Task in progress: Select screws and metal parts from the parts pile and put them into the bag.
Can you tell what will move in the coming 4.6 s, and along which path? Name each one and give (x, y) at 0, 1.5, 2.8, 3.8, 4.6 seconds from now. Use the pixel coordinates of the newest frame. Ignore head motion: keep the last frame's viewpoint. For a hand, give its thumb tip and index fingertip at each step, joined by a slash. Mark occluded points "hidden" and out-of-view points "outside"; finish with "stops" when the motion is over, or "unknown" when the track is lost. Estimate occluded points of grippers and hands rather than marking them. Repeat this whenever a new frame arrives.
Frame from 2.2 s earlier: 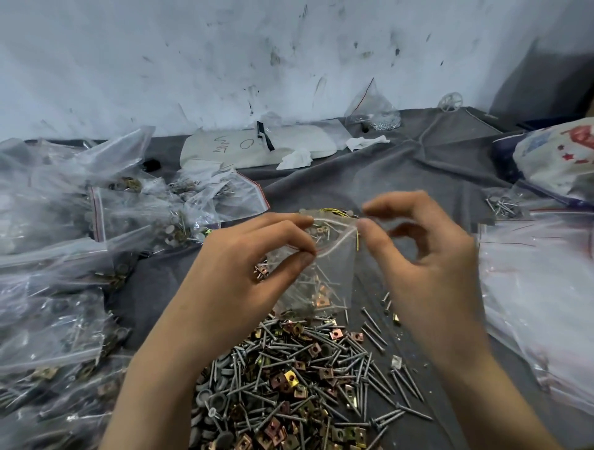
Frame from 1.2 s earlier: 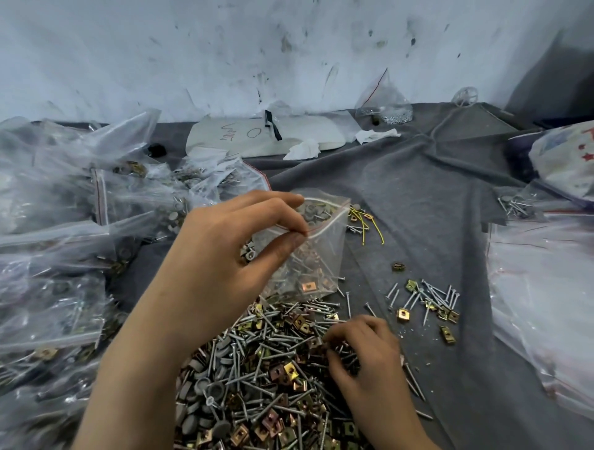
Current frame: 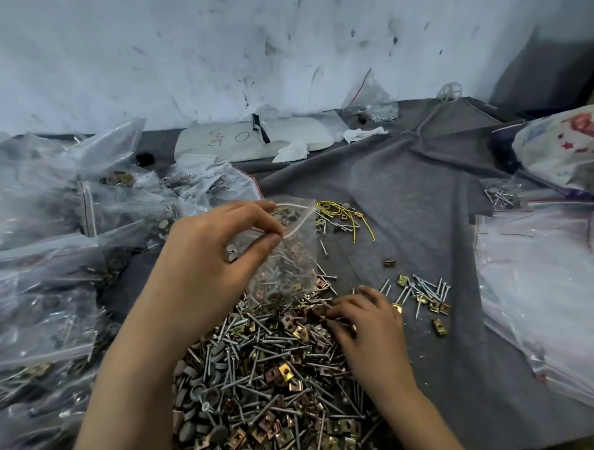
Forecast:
clear zip bag of screws, clips and caps: (281, 255) (250, 233) (250, 262) (246, 260) (260, 269)
left hand: (277, 242)/(284, 237) (236, 208)/(241, 197) (248, 234)/(254, 232) (246, 234)/(254, 232) (261, 243)/(269, 238)
right hand: (325, 316)/(322, 308) (256, 329)/(244, 299) (302, 286)/(296, 284) (297, 289)/(291, 281) (281, 209)/(282, 198)

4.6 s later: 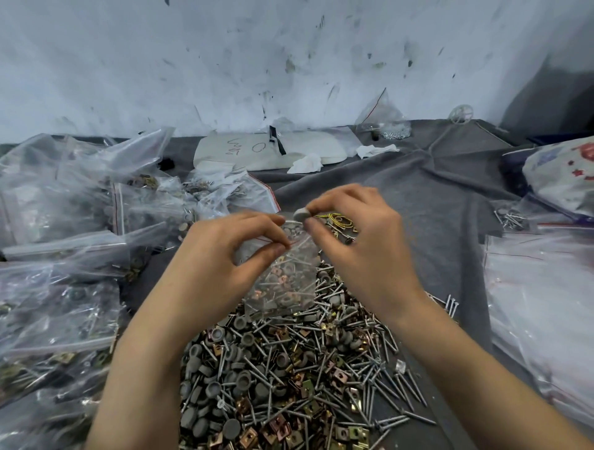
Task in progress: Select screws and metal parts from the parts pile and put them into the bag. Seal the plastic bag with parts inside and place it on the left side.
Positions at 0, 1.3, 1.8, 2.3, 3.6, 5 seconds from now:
clear zip bag of screws, clips and caps: (283, 274) (297, 272) (279, 260) (296, 270) (323, 293) (316, 299)
round gray plastic cap: hidden hidden (335, 298) (335, 219) hidden hidden
left hand: (285, 249)/(293, 245) (298, 256)/(303, 251) (279, 243)/(286, 241) (297, 253)/(303, 250) (316, 265)/(343, 197) (327, 270)/(312, 282)
right hand: (305, 218)/(306, 208) (315, 209)/(312, 199) (326, 296)/(328, 295) (322, 227)/(338, 229) (324, 274)/(328, 270) (325, 281)/(328, 279)

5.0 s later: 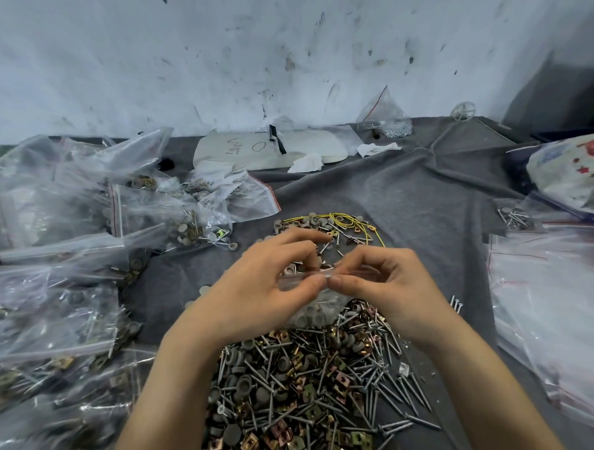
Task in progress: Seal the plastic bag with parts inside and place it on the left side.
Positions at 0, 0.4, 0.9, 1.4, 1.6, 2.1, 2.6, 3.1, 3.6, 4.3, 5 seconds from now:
clear zip bag of screws, clips and caps: (317, 302) (314, 313) (320, 301) (316, 312) (315, 313) (314, 313) (316, 316) (317, 324) stops
left hand: (329, 273)/(313, 286) (328, 277)/(306, 295) (332, 271)/(308, 293) (324, 276)/(313, 288) (323, 278)/(313, 289) (321, 278)/(313, 288) (340, 282)/(330, 293) (345, 287)/(338, 294) (345, 287)/(333, 287) (343, 295)/(333, 287) (339, 297)/(326, 289)
right hand: (326, 284)/(330, 282) (342, 283)/(332, 282) (374, 263)/(352, 263) (355, 281)/(351, 272) (360, 284)/(355, 275) (359, 283)/(353, 278) (343, 282)/(349, 282) (336, 287)/(340, 287) (340, 288)/(339, 286) (345, 296)/(346, 286) (335, 294)/(338, 289)

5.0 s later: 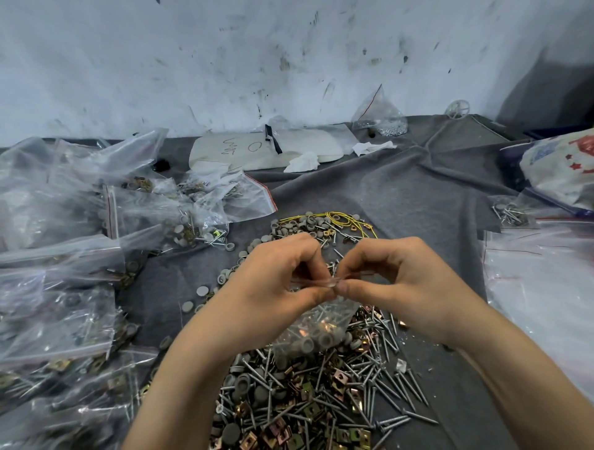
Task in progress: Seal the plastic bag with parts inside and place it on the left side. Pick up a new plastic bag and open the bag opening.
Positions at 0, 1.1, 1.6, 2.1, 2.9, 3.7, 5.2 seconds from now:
clear zip bag of screws, clips and caps: (316, 320) (331, 306) (330, 305) (302, 288) (195, 208) stops
clear zip bag with red strip: hidden hidden hidden hidden (545, 272) (509, 226) (379, 337)
left hand: (336, 295)/(322, 287) (340, 276)/(333, 279) (338, 286)/(300, 280) (279, 211)/(285, 243) (324, 281)/(332, 250) (335, 250)/(323, 209) (380, 343)/(386, 332)
right hand: (331, 292)/(334, 286) (335, 278)/(338, 273) (363, 288)/(381, 285) (318, 319)/(324, 318) (481, 244)/(476, 244) (536, 198)/(536, 194) (387, 331)/(392, 305)

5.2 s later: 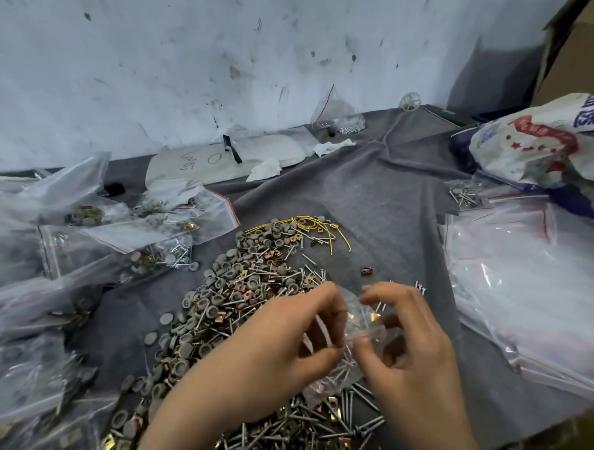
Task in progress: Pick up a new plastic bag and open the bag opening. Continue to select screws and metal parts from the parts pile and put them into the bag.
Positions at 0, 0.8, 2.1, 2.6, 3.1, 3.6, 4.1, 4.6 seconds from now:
clear zip bag with red strip: (343, 343) (322, 311) (348, 305) (342, 296) (340, 295) (355, 311) (348, 296) (337, 292)
left hand: (343, 350)/(345, 339) (320, 292)/(308, 310) (332, 295)/(342, 305) (320, 287)/(330, 295) (324, 294)/(333, 306) (333, 315)/(340, 323) (321, 292)/(330, 302) (312, 286)/(320, 297)
right hand: (350, 335)/(351, 309) (383, 361)/(388, 359) (375, 309)/(378, 308) (363, 336)/(367, 338) (404, 285)/(406, 284) (355, 288)/(356, 266) (394, 281)/(393, 275) (378, 332)/(369, 324)

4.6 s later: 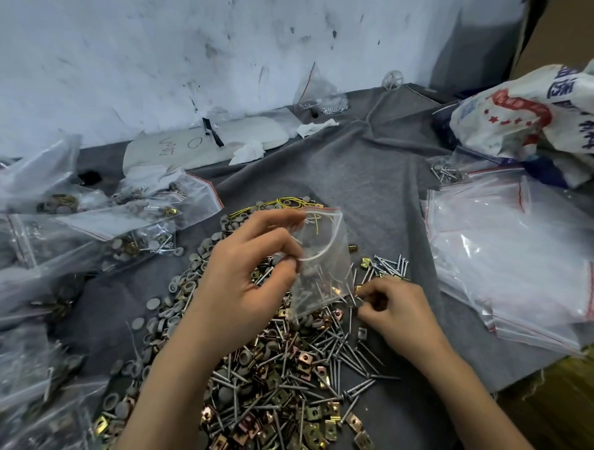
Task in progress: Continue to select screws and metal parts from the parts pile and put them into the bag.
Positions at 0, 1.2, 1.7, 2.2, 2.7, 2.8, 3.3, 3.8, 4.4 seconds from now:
clear zip bag with red strip: (319, 263) (316, 263) (306, 259) (307, 262) (321, 262) (320, 261) (309, 252) stops
left hand: (295, 256)/(304, 268) (287, 250)/(296, 261) (275, 246)/(283, 258) (279, 248)/(286, 260) (297, 260)/(307, 267) (297, 257)/(307, 266) (288, 247)/(296, 257) (295, 255)/(306, 263) (290, 248)/(300, 259)
right hand: (363, 304)/(354, 296) (334, 311)/(338, 305) (347, 331)/(359, 321) (352, 336)/(348, 331) (316, 208)/(315, 200) (314, 214)/(311, 187) (337, 300)/(333, 267) (366, 211)/(369, 204) (345, 259)/(346, 249)

